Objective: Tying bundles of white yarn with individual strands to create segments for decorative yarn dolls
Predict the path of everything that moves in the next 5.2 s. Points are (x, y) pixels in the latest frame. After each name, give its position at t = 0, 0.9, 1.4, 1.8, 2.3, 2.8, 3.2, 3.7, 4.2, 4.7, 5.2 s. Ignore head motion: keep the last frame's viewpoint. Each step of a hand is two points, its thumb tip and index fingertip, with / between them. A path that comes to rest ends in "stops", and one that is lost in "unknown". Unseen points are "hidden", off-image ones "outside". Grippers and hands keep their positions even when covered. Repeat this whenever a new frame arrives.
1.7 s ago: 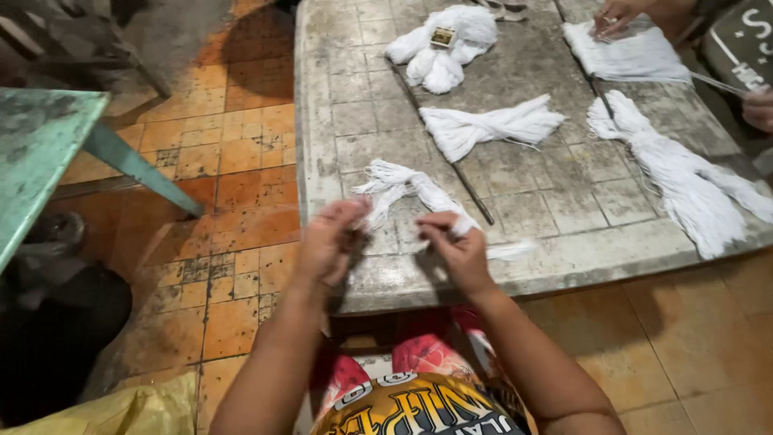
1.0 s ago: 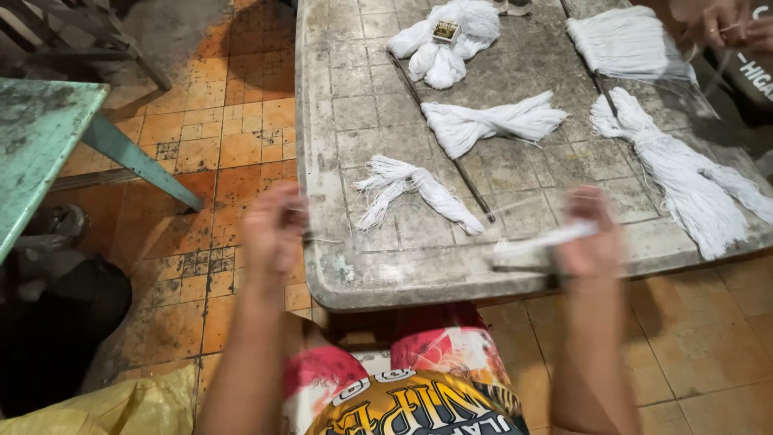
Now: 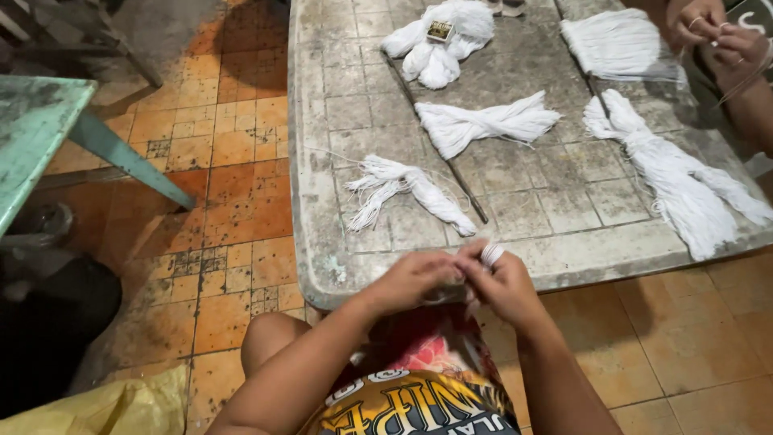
bunch of knotted white yarn loops: (489, 256) (477, 276) (479, 276) (478, 275) (501, 277) (431, 280) (451, 267) (425, 282) (450, 263) (432, 282) (515, 291)
single white yarn strand: (459, 266) (422, 240) (419, 286) (400, 247) (412, 245) (351, 265) (405, 266) (399, 258) (404, 261) (421, 264) (496, 244)
left hand: (457, 286)/(466, 276) (391, 264)/(388, 259) (363, 328)/(354, 325) (344, 243)/(340, 242) (322, 248)/(314, 247) (413, 275)/(419, 250) (408, 273)/(409, 269) (395, 256)/(393, 250) (400, 266)/(399, 262) (408, 268)/(408, 260) (440, 228)/(438, 224)
right hand: (458, 261)/(455, 264) (494, 233)/(487, 235) (497, 234)/(492, 235) (492, 234)/(486, 234) (507, 242)/(508, 245) (401, 274)/(398, 275) (409, 265)/(414, 255) (403, 265)/(405, 262) (412, 258)/(419, 247) (444, 257)/(439, 269) (609, 233)/(602, 206)

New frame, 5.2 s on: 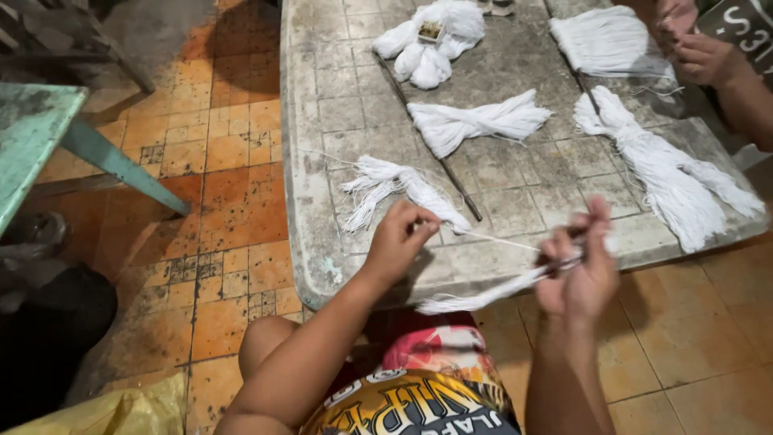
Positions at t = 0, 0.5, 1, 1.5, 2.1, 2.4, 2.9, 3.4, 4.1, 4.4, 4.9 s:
bunch of knotted white yarn loops: (513, 285) (570, 252) (452, 262) (477, 278) (478, 275) (476, 283) (480, 281) (479, 276) (533, 255) (461, 277) (466, 276)
single white yarn strand: (338, 158) (341, 158) (415, 240) (401, 233) (420, 249) (404, 239) (404, 237) (403, 237) (412, 246) (380, 234) (368, 241)
left hand: (437, 225)/(436, 221) (478, 198)/(469, 195) (452, 249)/(463, 210) (334, 243)/(329, 256) (401, 247)/(391, 246) (389, 279)/(377, 279) (337, 245)/(328, 244) (337, 232)/(327, 232) (330, 208)/(340, 177) (414, 243)/(434, 245) (424, 275)/(427, 266)
right hand: (604, 225)/(597, 198) (534, 235)/(547, 211) (432, 283)/(425, 279) (488, 234)/(478, 229) (491, 235)/(480, 229) (504, 236)/(495, 229) (492, 239)/(482, 232) (483, 239)/(473, 236) (498, 240)/(503, 236) (429, 273)/(430, 265) (425, 270)/(427, 265)

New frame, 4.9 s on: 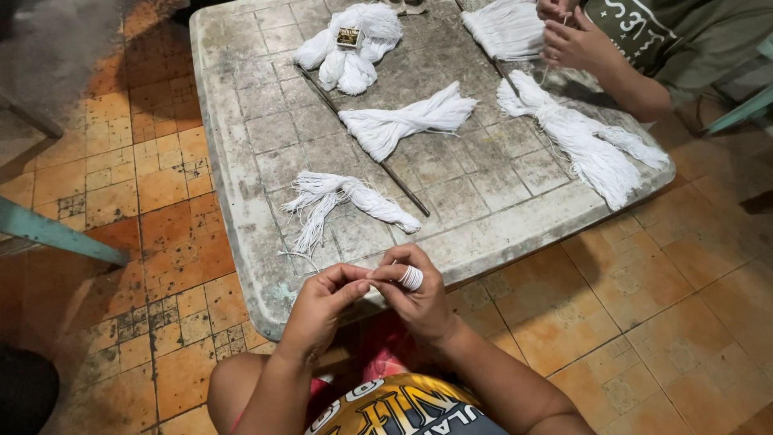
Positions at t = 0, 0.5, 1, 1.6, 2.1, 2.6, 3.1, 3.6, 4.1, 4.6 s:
bunch of knotted white yarn loops: (412, 278) (416, 282) (385, 318) (414, 277) (421, 284) (406, 286) (393, 311) (441, 256) (456, 234) (459, 236)
single white yarn strand: (308, 261) (298, 267) (302, 272) (377, 291) (371, 279) (384, 285) (369, 294) hidden hidden hidden
left hand: (372, 284)/(375, 274) (373, 285)/(373, 282) (384, 304)/(388, 302) (374, 294)/(374, 294) (369, 284)/(368, 287) (372, 290)/(376, 286) (395, 320)/(386, 304) (345, 295)/(344, 301) (304, 248)/(303, 244) (355, 196)/(351, 189)
right hand: (370, 280)/(372, 275) (374, 284)/(374, 280) (371, 295)/(365, 291) (385, 281)/(381, 282) (376, 293)/(378, 282) (404, 277)/(403, 283) (357, 341)/(344, 318) (528, 197)/(499, 172) (385, 223)/(384, 197) (372, 235)/(375, 212)

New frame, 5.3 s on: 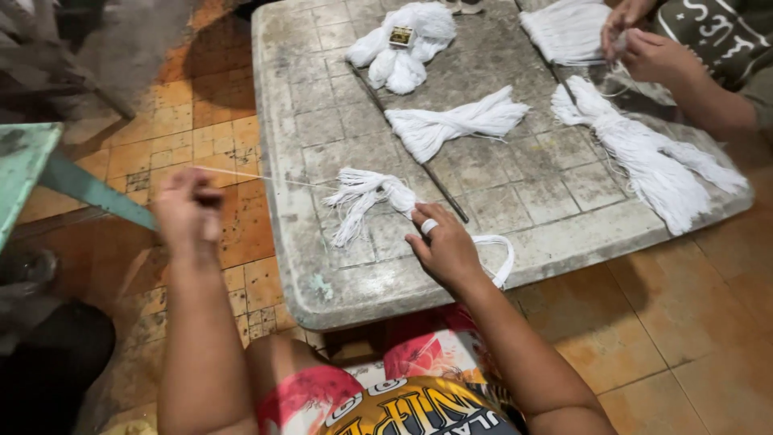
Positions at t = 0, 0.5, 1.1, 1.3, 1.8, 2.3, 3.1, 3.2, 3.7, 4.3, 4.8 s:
bunch of knotted white yarn loops: (498, 244) (480, 258) (422, 267) (447, 286) (484, 228) (481, 231) (481, 273) (486, 266) (426, 289) (420, 281) (412, 280)
single white yarn strand: (260, 178) (386, 259) (324, 300) (403, 260) (379, 257) (385, 253) (387, 261) (390, 260) (334, 272) (380, 279) (380, 264)
left hand: (196, 169)/(187, 175) (363, 255)/(378, 246) (400, 271)/(405, 240) (375, 263)/(385, 269) (302, 261)/(301, 257) (319, 265)/(311, 265) (308, 272)/(301, 260) (309, 270)/(300, 250) (389, 267)/(412, 258) (400, 285)/(400, 281) (372, 256)/(370, 254)
right hand: (406, 236)/(412, 213) (398, 257)/(404, 219) (391, 274)/(387, 269) (430, 246)/(428, 242) (461, 231)/(460, 228) (454, 234)/(456, 232) (476, 232)/(474, 214) (474, 241)/(480, 213) (395, 284)/(390, 267) (399, 262)/(398, 275) (395, 262)/(394, 260)

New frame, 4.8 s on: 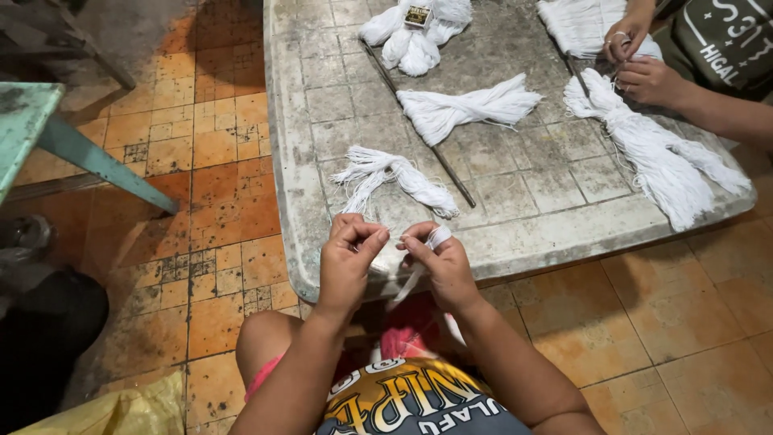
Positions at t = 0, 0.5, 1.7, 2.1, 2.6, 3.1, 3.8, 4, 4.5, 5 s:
bunch of knotted white yarn loops: (423, 260) (442, 245) (484, 259) (485, 248) (437, 247) (447, 255) (448, 244) (450, 241) (454, 245) (429, 264)
single white yarn strand: (393, 242) (401, 243) (403, 230) (394, 226) (339, 244) (415, 239) (406, 238) (410, 239) (407, 238) (421, 245)
left hand: (385, 233)/(383, 230) (404, 255)/(404, 254) (330, 242)/(323, 241) (306, 235)/(300, 233) (418, 244)/(422, 218) (412, 245)/(410, 237) (402, 238)/(402, 238) (406, 247)/(405, 243) (409, 242)/(405, 238) (408, 244)/(410, 242)
right hand: (407, 241)/(406, 239) (405, 242)/(406, 236) (479, 205)/(488, 210) (495, 221)/(487, 225) (413, 243)/(413, 241) (436, 231)/(421, 242) (414, 237)/(415, 235) (414, 235)/(414, 230) (413, 240)/(416, 236) (443, 246)/(408, 208)

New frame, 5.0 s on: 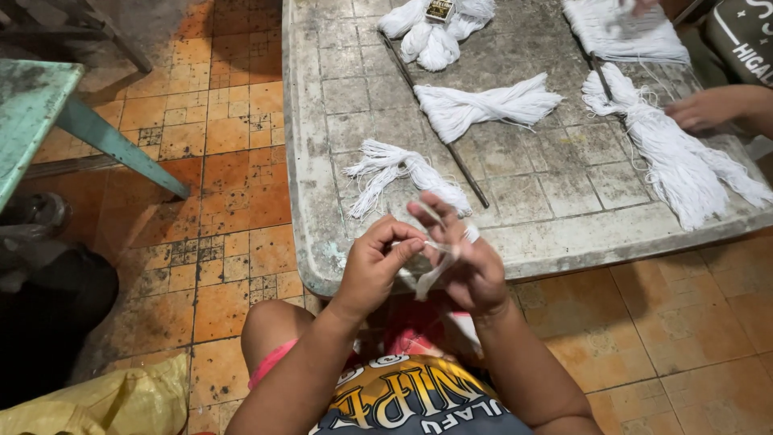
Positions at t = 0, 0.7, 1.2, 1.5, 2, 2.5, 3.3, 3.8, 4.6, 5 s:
bunch of knotted white yarn loops: (442, 263) (577, 220) (511, 212) (511, 212) (509, 214) (509, 213) (508, 212) (507, 213) (511, 208) (415, 242)
single white yarn strand: hidden hidden hidden hidden hidden (402, 172) (357, 143) (225, 164) (331, 141) (379, 221)
left hand: (422, 242)/(424, 240) (412, 225)/(414, 232) (413, 163)/(407, 164) (288, 154)/(285, 153) (400, 180)/(396, 176) (406, 169)/(401, 178) (314, 106)/(321, 119) outside/(27, 66) (324, 142)/(322, 146) (365, 177)/(372, 181)
right hand: (458, 246)/(423, 206) (609, 173)/(629, 145) (407, 219)/(426, 174) (406, 220)/(429, 176) (406, 220)/(429, 176) (406, 220)/(430, 175) (404, 219)/(431, 174) (405, 217)/(432, 171) (441, 190)/(438, 175) (393, 262)/(380, 242)

